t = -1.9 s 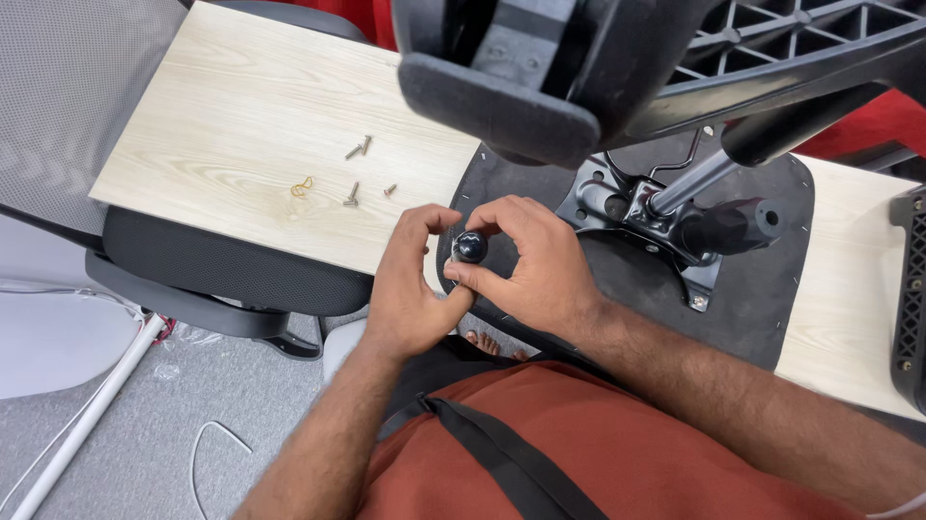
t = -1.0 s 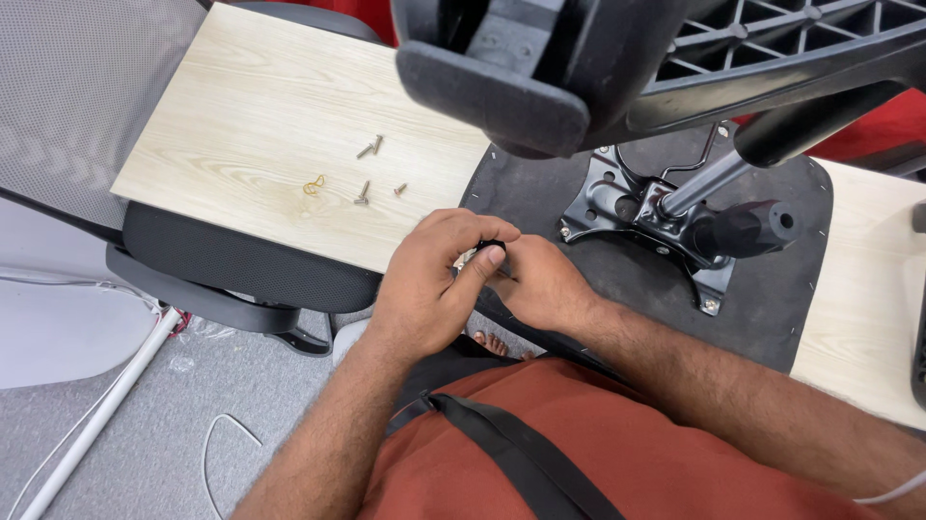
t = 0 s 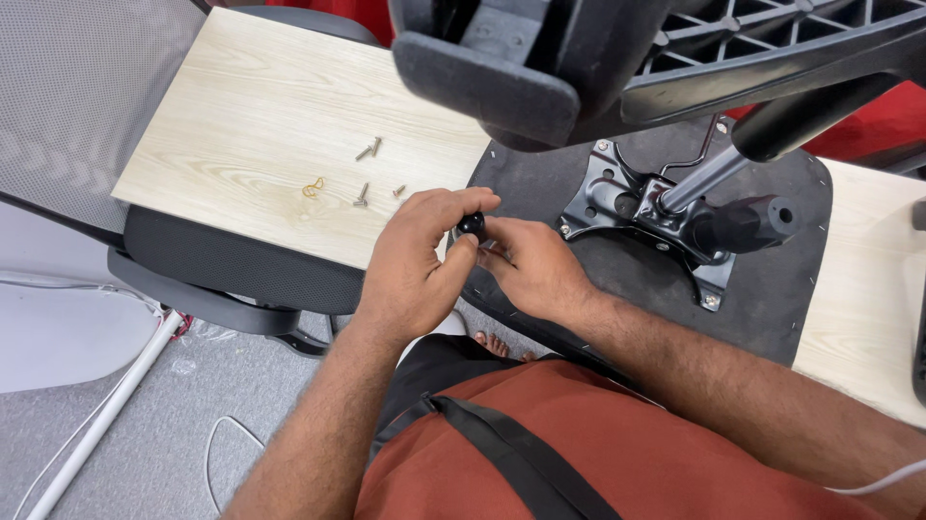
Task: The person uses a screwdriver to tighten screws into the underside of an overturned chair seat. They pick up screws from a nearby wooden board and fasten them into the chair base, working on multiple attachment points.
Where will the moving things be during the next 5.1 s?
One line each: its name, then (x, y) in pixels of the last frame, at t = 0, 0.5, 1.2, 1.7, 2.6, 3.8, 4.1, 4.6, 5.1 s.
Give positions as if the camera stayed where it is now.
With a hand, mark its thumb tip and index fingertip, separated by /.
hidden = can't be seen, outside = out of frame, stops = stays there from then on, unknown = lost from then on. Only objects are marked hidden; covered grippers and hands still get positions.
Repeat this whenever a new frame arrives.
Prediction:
black-handled screwdriver: (470, 228) (474, 225) (475, 226) (477, 241) (473, 227) (471, 235) (469, 238) (472, 239) (488, 248)
left hand: (469, 239)/(494, 199) (479, 230)/(496, 199) (483, 234)/(494, 205) (476, 257)/(503, 225) (458, 245)/(435, 169) (481, 269)/(473, 225) (481, 256)/(466, 238) (473, 260)/(467, 225) (498, 271)/(468, 231)
right hand: (474, 252)/(476, 248) (473, 271)/(488, 222) (473, 267)/(485, 229) (477, 265)/(479, 260) (473, 246)/(456, 199) (476, 257)/(480, 218) (466, 273)/(489, 226) (482, 266)/(472, 224) (482, 266)/(479, 249)

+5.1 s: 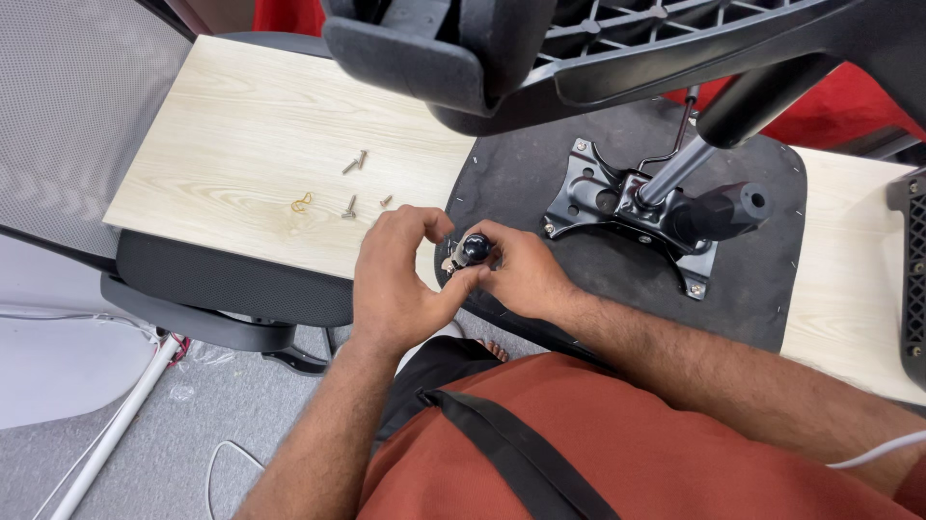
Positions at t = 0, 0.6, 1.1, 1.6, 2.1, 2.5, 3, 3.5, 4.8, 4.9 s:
black-handled screwdriver: (472, 250) (446, 230) (454, 231) (468, 256) (457, 229) (468, 235) (462, 235) (468, 244) (459, 244) (455, 237)
left hand: (481, 271)/(449, 233) (463, 233)/(455, 209) (450, 241)/(452, 201) (465, 277)/(448, 253) (458, 262)/(456, 229) (475, 269)/(463, 251) (464, 254)/(473, 259) (466, 267)/(457, 243) (472, 259)/(453, 245) (469, 258)/(453, 242)
right hand: (468, 268)/(465, 252) (455, 281)/(464, 224) (442, 255)/(443, 226) (434, 295)/(473, 243) (464, 247)/(447, 198) (452, 257)/(475, 222) (472, 248)/(440, 197) (439, 275)/(472, 234) (436, 287)/(446, 214) (438, 290)/(447, 204)

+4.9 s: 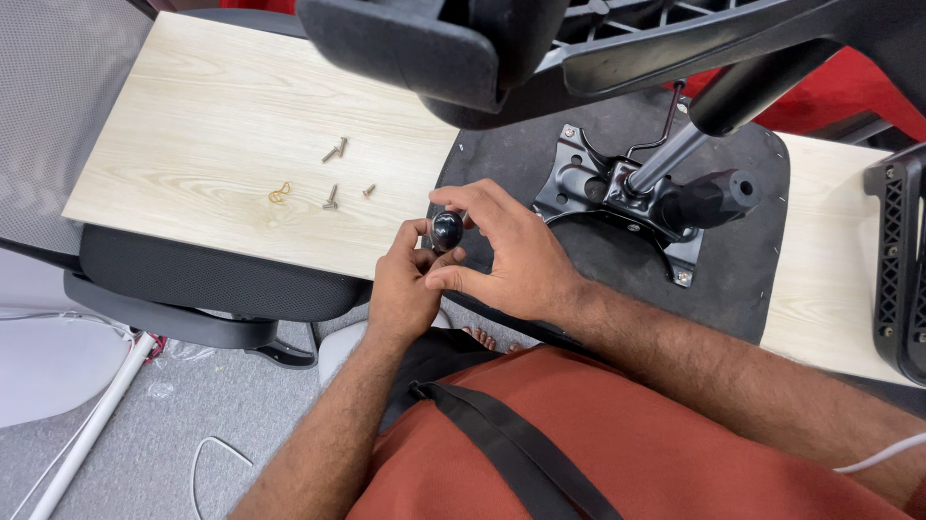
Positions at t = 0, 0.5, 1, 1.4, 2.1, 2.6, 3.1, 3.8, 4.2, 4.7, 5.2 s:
black-handled screwdriver: (446, 231) (451, 226) (443, 243) (452, 232) (470, 244) (452, 226) (459, 245) (464, 234) (441, 255) (438, 230) (454, 237)
left hand: (460, 251)/(444, 236) (444, 256)/(439, 219) (486, 249)/(446, 227) (478, 242)/(464, 207) (492, 265)/(469, 223) (446, 233)/(462, 196) (474, 253)/(456, 226) (486, 255)/(453, 212) (488, 255)/(457, 235) (452, 246)/(452, 212) (443, 252)/(432, 226)
right hand: (428, 285)/(436, 196) (446, 249)/(438, 186) (445, 268)/(447, 224) (456, 269)/(454, 230) (448, 264)/(460, 248) (448, 250)/(446, 232) (441, 268)/(454, 232) (440, 261)/(455, 243) (434, 261)/(434, 226) (430, 257)/(428, 231) (416, 248)/(431, 245)

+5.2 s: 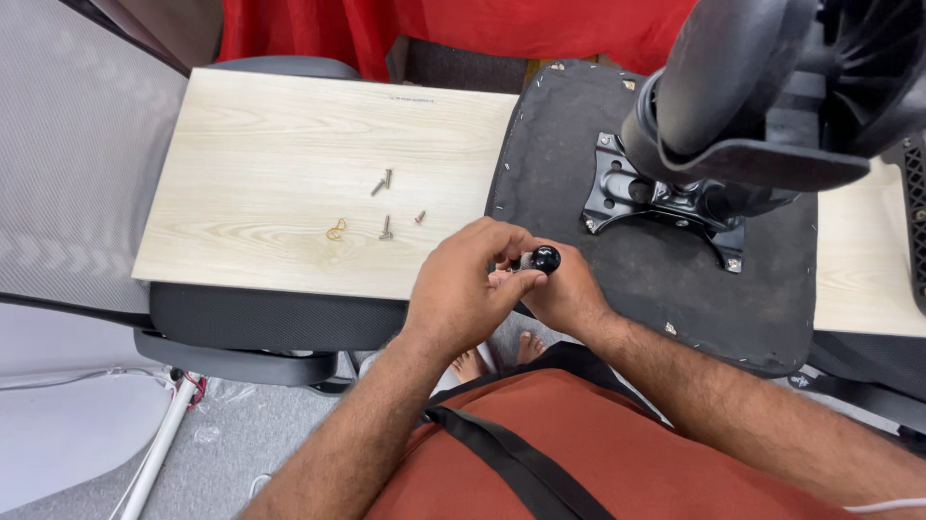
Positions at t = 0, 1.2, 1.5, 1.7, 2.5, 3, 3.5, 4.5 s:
black-handled screwdriver: (540, 260) (525, 248) (529, 264) (515, 245) (523, 253) (518, 248) (495, 239) (517, 256)
left hand: (543, 280)/(526, 254) (530, 274)/(513, 203) (550, 288)/(530, 246) (522, 267)/(521, 228) (518, 294)/(513, 271) (513, 274)/(510, 259) (495, 270)/(508, 251) (515, 278)/(506, 265)
right hand: (494, 273)/(505, 268) (509, 278)/(513, 272) (508, 283)/(512, 247) (512, 282)/(526, 271) (496, 285)/(530, 273) (496, 283)/(515, 252) (519, 260)/(537, 177) (497, 281)/(531, 238)

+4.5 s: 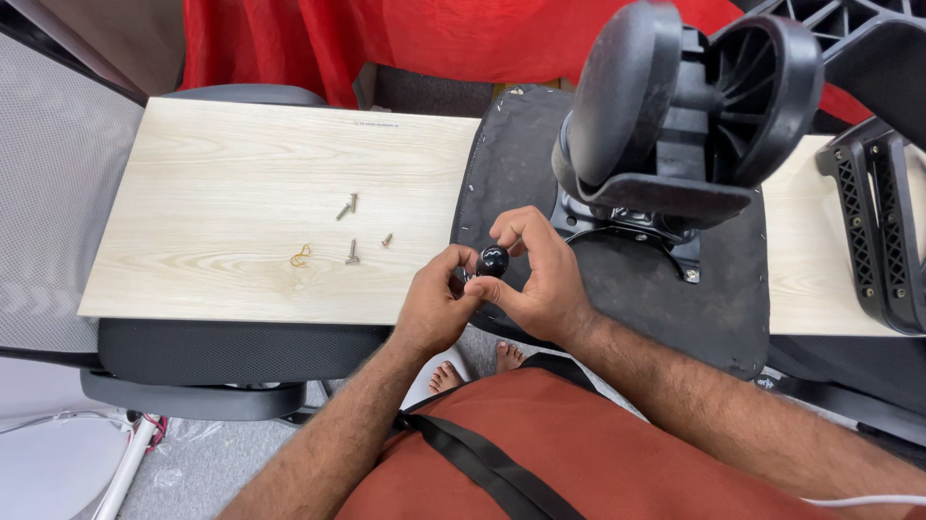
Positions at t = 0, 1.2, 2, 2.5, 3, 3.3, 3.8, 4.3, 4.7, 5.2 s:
black-handled screwdriver: (489, 263) (497, 268) (491, 253) (500, 270) (486, 247) (489, 240) (513, 266) (506, 273) (498, 254) (508, 271)
left hand: (488, 285)/(480, 272) (493, 288)/(488, 264) (493, 287)/(495, 251) (489, 297)/(488, 273) (483, 277)/(489, 261) (492, 279)/(496, 249) (504, 292)/(505, 255) (497, 293)/(504, 273) (498, 289)/(501, 247) (503, 300)/(505, 271)
right hand: (468, 289)/(501, 246) (461, 298)/(512, 259) (485, 270)/(489, 234) (465, 300)/(518, 264) (472, 278)/(493, 199) (489, 257)/(484, 215) (476, 272)/(524, 251) (467, 305)/(499, 224) (489, 265)/(499, 236) (473, 295)/(528, 273)

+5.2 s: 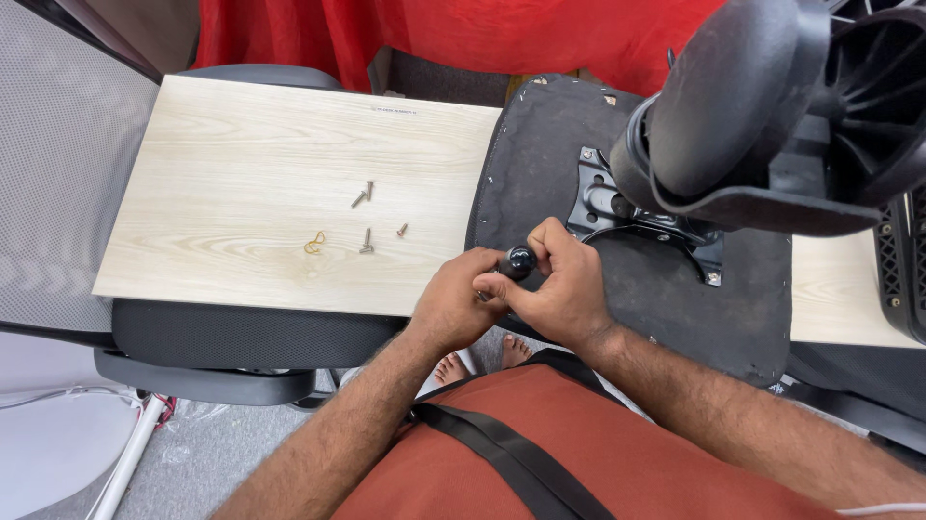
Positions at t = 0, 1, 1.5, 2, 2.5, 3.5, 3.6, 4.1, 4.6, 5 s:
black-handled screwdriver: (515, 264) (506, 254) (521, 289) (489, 258) (523, 264) (509, 249) (516, 251) (514, 257) (513, 254) (550, 286)
left hand: (509, 293)/(512, 264) (501, 285)/(501, 247) (511, 296)/(505, 274) (495, 285)/(502, 273) (507, 284)/(506, 242) (497, 280)/(491, 256) (492, 282)/(494, 257) (542, 273)/(515, 243) (524, 269)/(536, 229) (580, 312)/(544, 274)
right hand: (479, 286)/(536, 267) (492, 266)/(494, 229) (471, 312)/(527, 275) (481, 290)/(459, 256) (482, 274)/(522, 256) (496, 260)/(509, 214) (496, 258)/(507, 236) (489, 278)/(496, 257) (506, 285)/(499, 268) (512, 311)/(532, 277)

